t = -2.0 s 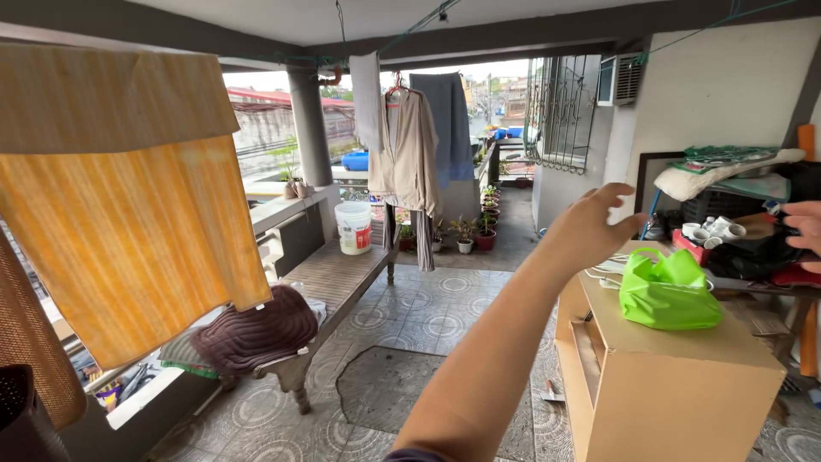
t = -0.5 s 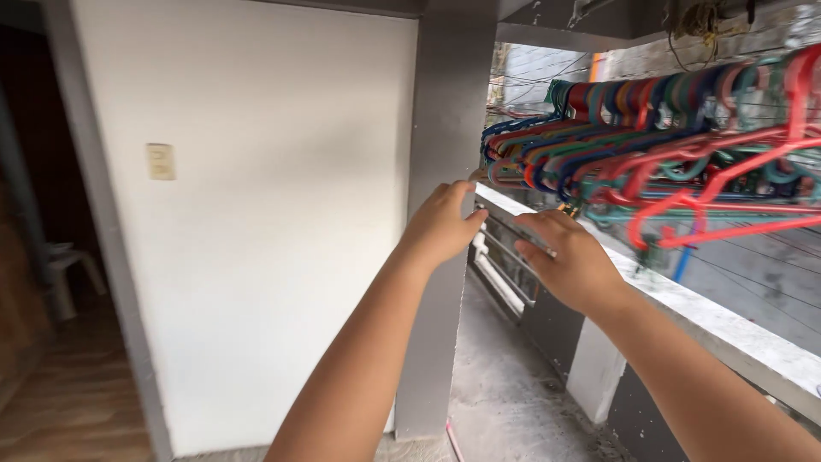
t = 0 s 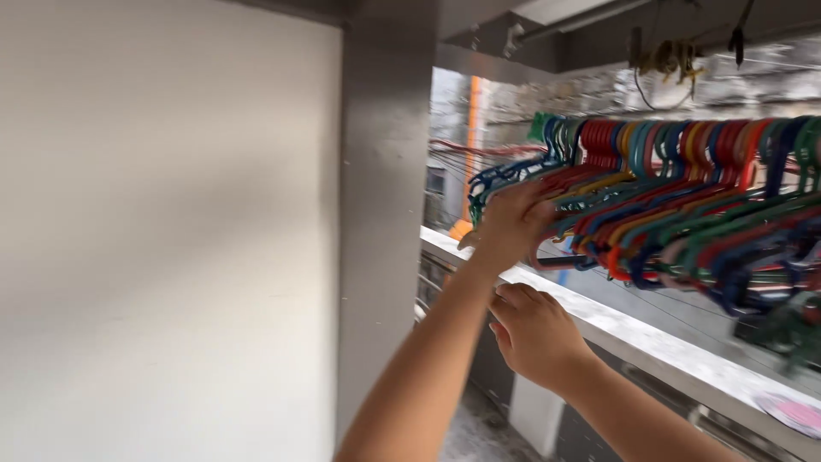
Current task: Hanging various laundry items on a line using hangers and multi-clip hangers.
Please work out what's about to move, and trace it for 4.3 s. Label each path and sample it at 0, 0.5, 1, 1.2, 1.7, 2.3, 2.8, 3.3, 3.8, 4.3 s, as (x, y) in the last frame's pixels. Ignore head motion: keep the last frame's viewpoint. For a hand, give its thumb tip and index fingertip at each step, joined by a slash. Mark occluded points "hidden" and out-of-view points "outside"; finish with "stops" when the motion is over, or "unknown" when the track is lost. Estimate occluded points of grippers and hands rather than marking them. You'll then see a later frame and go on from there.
dark blue hanger with green clips: (503, 182) (503, 182) (503, 182) (503, 182) (488, 172) (547, 190) (486, 176) (489, 233) (538, 447) hidden
light blue plastic hanger: hidden hidden hidden (544, 149) (544, 149) (555, 162) (559, 160) (512, 156) hidden hidden
left hand: (552, 204)/(547, 191) (477, 157)/(479, 149) (588, 162)/(597, 144) (583, 183)/(596, 156) (537, 172)/(535, 176) (553, 157)/(563, 168) (550, 152)/(559, 164) (498, 119)/(515, 132) (495, 373)/(504, 387) unknown
right hand: (499, 325)/(493, 300) (466, 295)/(454, 271) (534, 227)/(548, 190) (550, 225)/(582, 196) (552, 193)/(560, 168) (580, 172)/(581, 182) (526, 193)/(525, 184) (536, 242)/(529, 241) outside unknown

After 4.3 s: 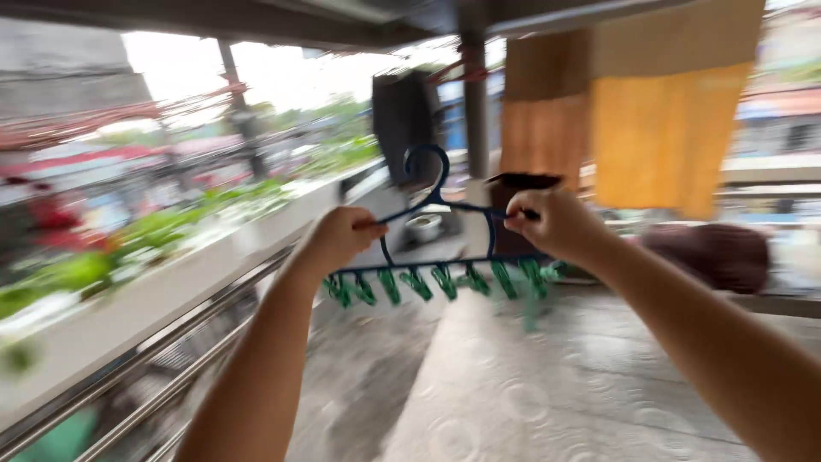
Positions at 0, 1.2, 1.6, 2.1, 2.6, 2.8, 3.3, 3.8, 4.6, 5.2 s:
dark blue hanger with green clips: (439, 239) (647, 104) (745, 40) outside (765, 14) stops
maroon teardrop bra pad: hidden hidden hidden hidden hidden hidden hidden hidden (548, 203) (605, 151)
left hand: (390, 230)/(379, 235) (597, 100)/(602, 98) (721, 45)/(731, 39) outside (785, 6)/outside (710, 58)/(727, 55) (532, 156)/(532, 153) (526, 210)/(528, 212) (537, 187)/(538, 190) (590, 132)/(602, 123)
right hand: (507, 225)/(510, 218) (678, 90)/(690, 88) (734, 27)/(752, 15) outside (763, 5)/outside (696, 82)/(712, 74) (556, 169)/(558, 171) (538, 207)/(543, 212) (545, 192)/(558, 191) (599, 141)/(608, 141)

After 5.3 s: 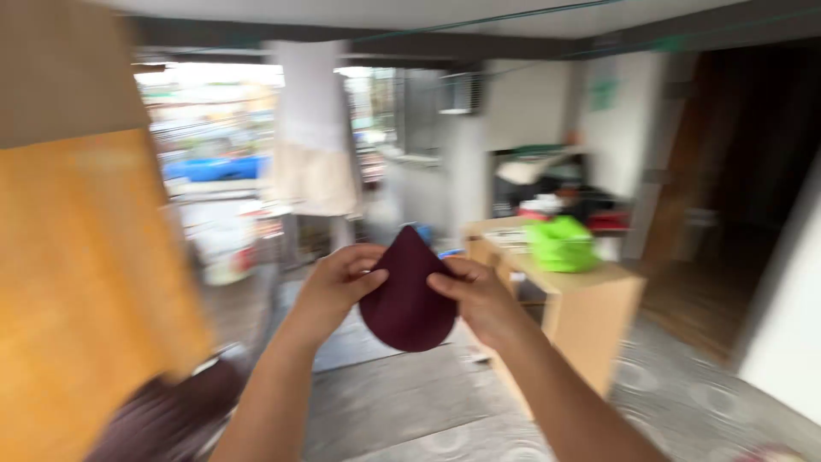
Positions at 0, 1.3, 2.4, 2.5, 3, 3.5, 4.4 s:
dark blue hanger with green clips: (603, 87) (661, 53) (665, 58) (670, 56) hidden hidden hidden
maroon teardrop bra pad: (408, 293) (599, 129) (593, 133) (594, 149) stops
left hand: (380, 276)/(388, 253) (595, 66)/(565, 86) (584, 70)/(550, 77) (589, 72)/(547, 76) (389, 192)/(369, 188) outside outside
right hand: (436, 277)/(425, 268) (577, 89)/(558, 92) (568, 103)/(546, 129) (570, 111)/(541, 132) (424, 237)/(417, 243) outside outside

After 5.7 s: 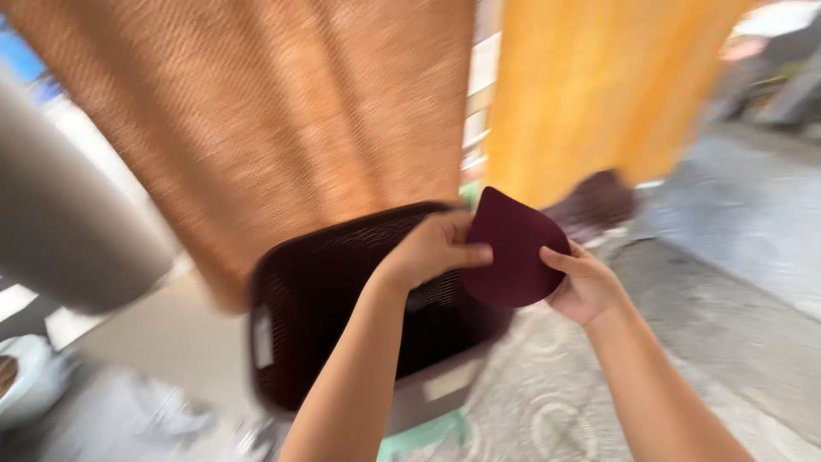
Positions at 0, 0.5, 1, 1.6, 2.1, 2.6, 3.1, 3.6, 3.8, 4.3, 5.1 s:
left hand: (488, 241)/(500, 219) outside unknown
right hand: (545, 250)/(533, 229) outside unknown

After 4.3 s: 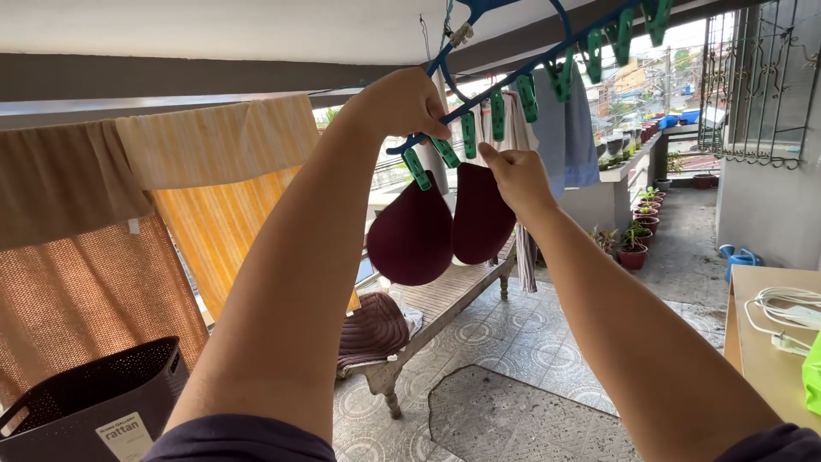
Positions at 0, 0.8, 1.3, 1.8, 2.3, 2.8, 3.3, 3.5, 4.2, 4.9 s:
dark blue hanger with green clips: (526, 45) (488, 73) hidden hidden hidden hidden hidden hidden hidden (527, 47)
maroon teardrop bra pad: (482, 213) (441, 203) stops
black teardrop bra pad: hidden hidden hidden hidden hidden hidden hidden (171, 403) (245, 333) (471, 458)
left hand: (448, 139)/(434, 132) (423, 103)/(418, 83) (213, 321)/(205, 305) (49, 418)/(40, 413) (93, 443)/(96, 447) outside outside (154, 413)/(166, 415) (184, 312)/(195, 309) (494, 392)/(510, 385)
right hand: (479, 145)/(500, 183) (526, 165)/(502, 187) (301, 298)/(297, 316) (140, 362)/(140, 380) (141, 401)/(145, 411) (181, 401)/(188, 403) (190, 401)/(196, 405) (174, 398)/(186, 395) (243, 345)/(259, 329) (510, 458)/(501, 420)

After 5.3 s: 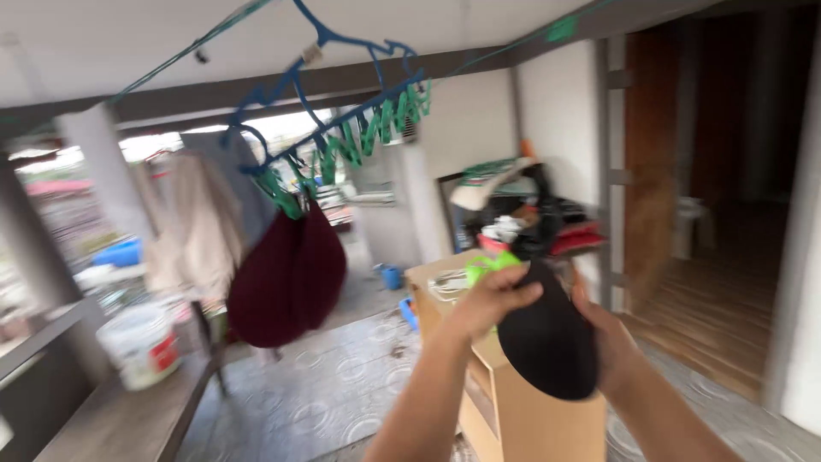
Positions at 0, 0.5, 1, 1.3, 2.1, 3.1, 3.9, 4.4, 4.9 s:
dark blue hanger with green clips: (340, 100) (340, 100) (297, 96) (290, 104) (299, 113) (268, 107) hidden hidden hidden
black teardrop bra pad: (548, 334) (488, 224) (420, 191) (402, 164) (402, 178) (385, 175) hidden hidden hidden
left hand: (538, 291)/(545, 284) (445, 106)/(441, 107) (406, 71)/(346, 59) (395, 115)/(365, 84) (403, 112)/(363, 72) (373, 102)/(349, 85) unknown
right hand: (581, 289)/(542, 294) (490, 207)/(468, 193) (411, 179)/(411, 169) (396, 152)/(395, 146) (397, 165)/(397, 154) (379, 160)/(381, 140) outside unknown

